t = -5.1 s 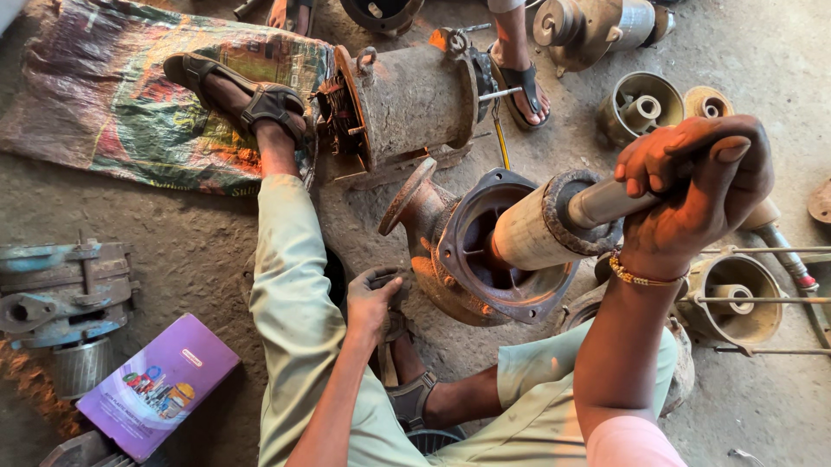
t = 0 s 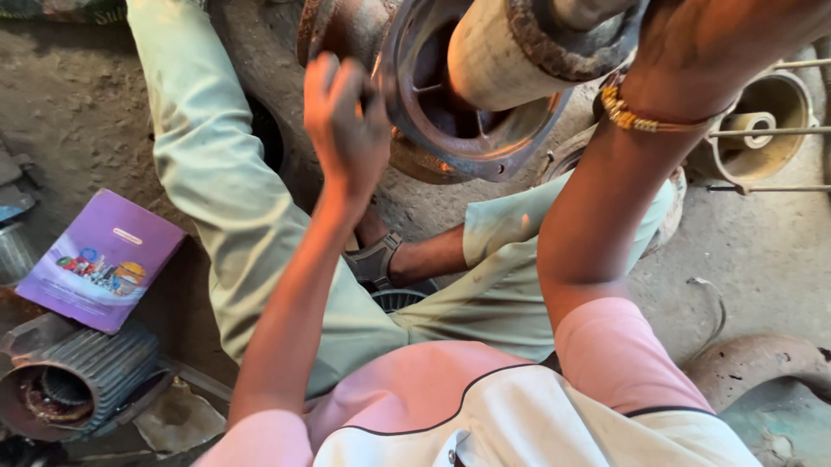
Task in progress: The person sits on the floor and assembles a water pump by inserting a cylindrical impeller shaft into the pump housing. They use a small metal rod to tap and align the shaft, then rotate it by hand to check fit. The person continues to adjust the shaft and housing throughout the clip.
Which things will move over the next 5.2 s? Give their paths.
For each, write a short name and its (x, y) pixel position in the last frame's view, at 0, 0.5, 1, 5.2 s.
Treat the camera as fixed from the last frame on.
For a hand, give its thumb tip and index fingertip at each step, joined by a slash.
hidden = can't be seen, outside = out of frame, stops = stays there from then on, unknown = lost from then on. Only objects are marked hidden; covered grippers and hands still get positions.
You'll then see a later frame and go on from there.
small flat metal scraper: (369, 93) (375, 96) (377, 73) hidden
left hand: (389, 79)/(358, 95) (388, 70)/(363, 80) (398, 48)/(370, 54) (465, 177)/(460, 178)

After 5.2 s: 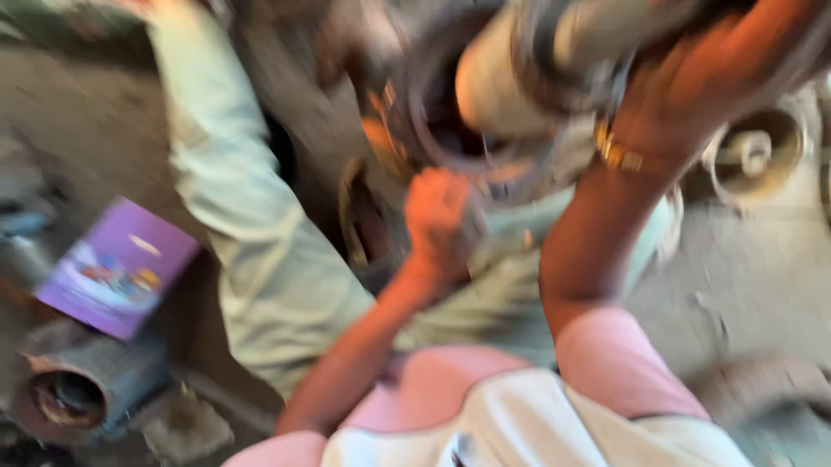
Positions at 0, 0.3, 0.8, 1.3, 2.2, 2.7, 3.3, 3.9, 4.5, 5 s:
cylindrical rotor shaft: hidden (549, 46) (547, 52) (551, 52) (553, 52) (550, 51) (552, 51) (556, 52) (562, 48) (570, 44)
small flat metal scraper: hidden hidden (488, 148) (469, 143) (432, 134) (420, 118) (413, 106) (414, 89) (416, 58) (421, 44)
left hand: (467, 194)/(462, 195) (497, 193)/(499, 187) (510, 185)/(510, 181) (496, 175)/(496, 169) (436, 139)/(427, 145) (427, 126)/(414, 133) (422, 110)/(408, 116) (420, 90)/(406, 93) (420, 64)/(406, 67) (424, 37)/(409, 40)

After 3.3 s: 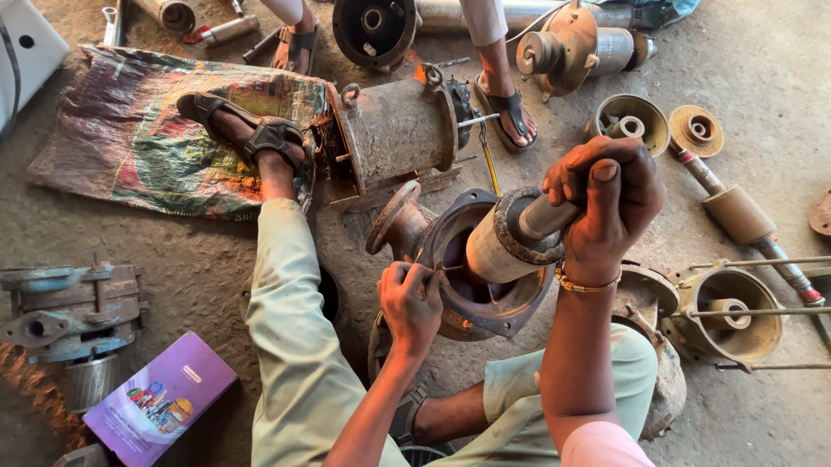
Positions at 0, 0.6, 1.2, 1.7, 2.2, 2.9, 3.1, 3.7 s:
small flat metal scraper: (435, 270) (436, 258) (438, 239) (442, 231) (450, 223) (471, 207) (471, 206) (459, 217)
left hand: (441, 273)/(430, 276) (440, 259)/(430, 261) (441, 242)/(430, 244) (443, 226)/(433, 228) (457, 215)/(442, 215) (477, 203)/(461, 200) (481, 196)/(465, 190) (463, 210)/(451, 210)
right hand: (613, 163)/(583, 171) (613, 172)/(586, 173) (612, 173)/(587, 177) (606, 176)/(585, 177) (602, 181)/(584, 182) (610, 185)/(597, 180) (613, 186)/(601, 178) (614, 172)/(600, 174)

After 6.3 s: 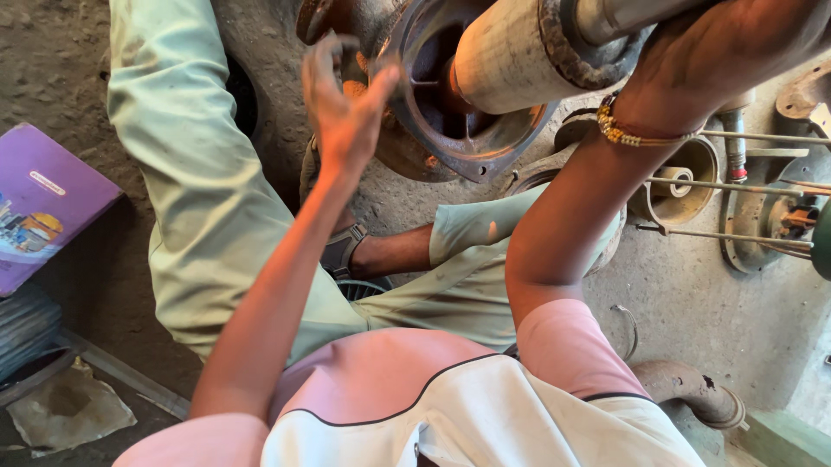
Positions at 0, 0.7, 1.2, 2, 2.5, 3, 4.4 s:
cylindrical rotor shaft: (561, 39) (565, 55) (554, 78) (556, 89) (556, 84) (552, 86) (583, 83)
small flat metal scraper: (387, 67) (401, 55) (393, 69) (380, 91) (399, 62) (410, 55) (400, 64)
left hand: (395, 59)/(351, 29) (404, 49)/(347, 11) unknown
right hand: outside (729, 36)/(749, 22) (740, 59)/(737, 46) (747, 94)/(743, 70) (742, 74)/(748, 64) (723, 82)/(734, 72) (785, 94)/(782, 69)

